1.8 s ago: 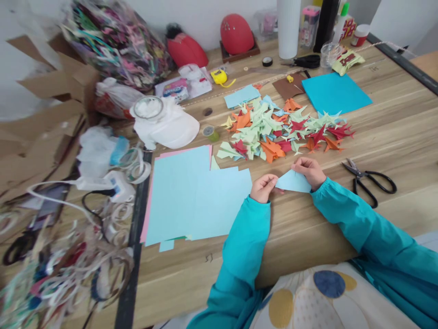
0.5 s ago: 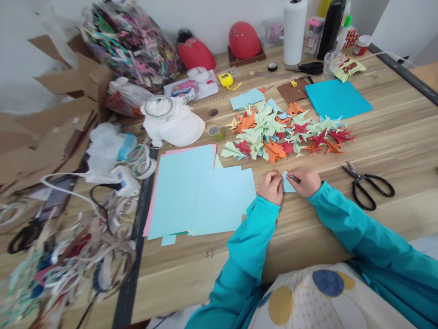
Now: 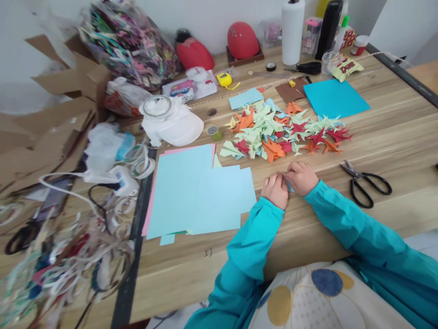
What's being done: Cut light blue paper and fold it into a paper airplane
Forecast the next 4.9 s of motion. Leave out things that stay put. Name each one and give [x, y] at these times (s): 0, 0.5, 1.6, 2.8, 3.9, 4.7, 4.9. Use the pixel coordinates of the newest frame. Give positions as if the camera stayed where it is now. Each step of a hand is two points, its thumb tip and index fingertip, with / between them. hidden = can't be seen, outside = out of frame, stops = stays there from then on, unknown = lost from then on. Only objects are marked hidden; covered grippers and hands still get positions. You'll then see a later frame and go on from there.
left hand: [284, 184]/[286, 177] [284, 188]/[287, 178] [280, 194]/[284, 181] [287, 186]/[287, 176] [287, 185]/[289, 176] stops

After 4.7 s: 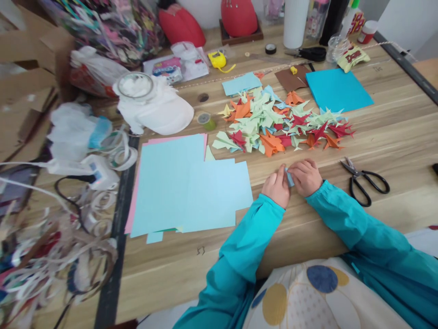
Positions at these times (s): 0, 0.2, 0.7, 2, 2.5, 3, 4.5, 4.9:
right hand: [292, 174]/[286, 173] [292, 172]/[286, 168] [302, 177]/[295, 176] [306, 182]/[302, 178] [291, 181]/[288, 172] [293, 183]/[291, 174] [292, 182]/[287, 172] [305, 184]/[303, 178]

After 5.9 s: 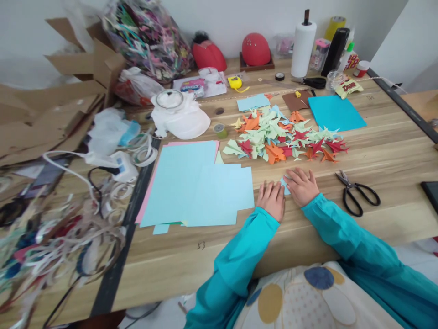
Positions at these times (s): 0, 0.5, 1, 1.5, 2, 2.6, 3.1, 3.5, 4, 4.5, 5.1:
small light blue folded paper: [285, 186] [281, 188] [282, 187] [287, 185] [290, 173] [288, 179] [288, 181] [287, 182] [288, 183] [290, 179] [294, 177]
left hand: [284, 198]/[285, 186] [277, 207]/[278, 196] [280, 189]/[278, 180] [279, 182]/[282, 176] [286, 171]/[281, 167] [285, 173]/[285, 167] [287, 175]/[286, 169] stops
right hand: [287, 185]/[283, 178] [287, 186]/[282, 179] [288, 186]/[282, 178] [291, 180]/[288, 172] [291, 172]/[292, 156] [288, 172]/[289, 167] [288, 170]/[290, 169] [287, 174]/[290, 172] [288, 175]/[290, 174] [288, 174]/[290, 166] [289, 172]/[291, 167]

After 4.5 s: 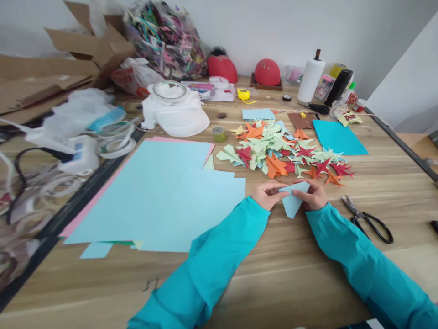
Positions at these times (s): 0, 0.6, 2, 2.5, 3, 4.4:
left hand: [291, 193]/[289, 187] [293, 195]/[289, 189] [292, 192]/[290, 189] [291, 191]/[289, 189] [291, 192]/[289, 190] [295, 194]/[289, 196]

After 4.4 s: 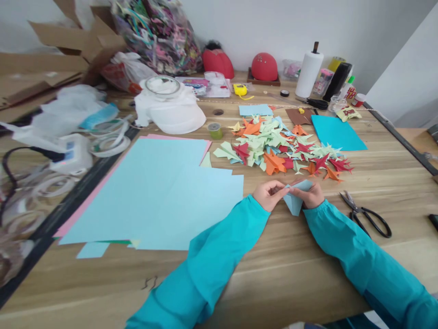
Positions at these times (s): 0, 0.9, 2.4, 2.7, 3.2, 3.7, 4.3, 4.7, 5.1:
left hand: [293, 190]/[287, 192] [293, 189]/[285, 193] [289, 186]/[281, 194] [290, 187]/[284, 194] [289, 188]/[285, 192] [289, 189]/[284, 192] [291, 189]/[283, 193] [285, 181]/[282, 191] [290, 185]/[282, 194]
right hand: [288, 190]/[289, 188] [287, 192]/[291, 193] [287, 189]/[288, 191] [289, 190]/[292, 193] [288, 190]/[292, 195] [289, 187]/[297, 197] [295, 180]/[293, 190] [287, 190]/[289, 194] [289, 186]/[291, 190]

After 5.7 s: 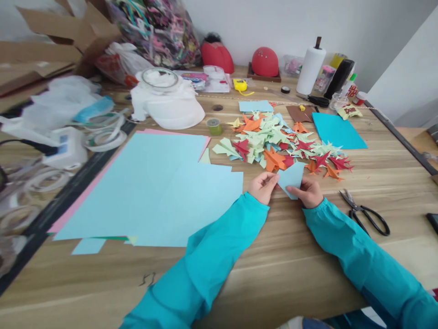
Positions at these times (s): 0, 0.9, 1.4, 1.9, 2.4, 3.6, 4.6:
left hand: [281, 175]/[278, 179] [290, 183]/[287, 185] [288, 183]/[287, 186] [293, 184]/[288, 196] [292, 188]/[286, 196] [291, 191]/[289, 196] [292, 188]/[287, 191]
right hand: [286, 189]/[287, 183] [287, 186]/[296, 172] [286, 188]/[291, 177] [293, 183]/[308, 164] [291, 186]/[307, 161] [294, 184]/[292, 186] [296, 179]/[292, 188]

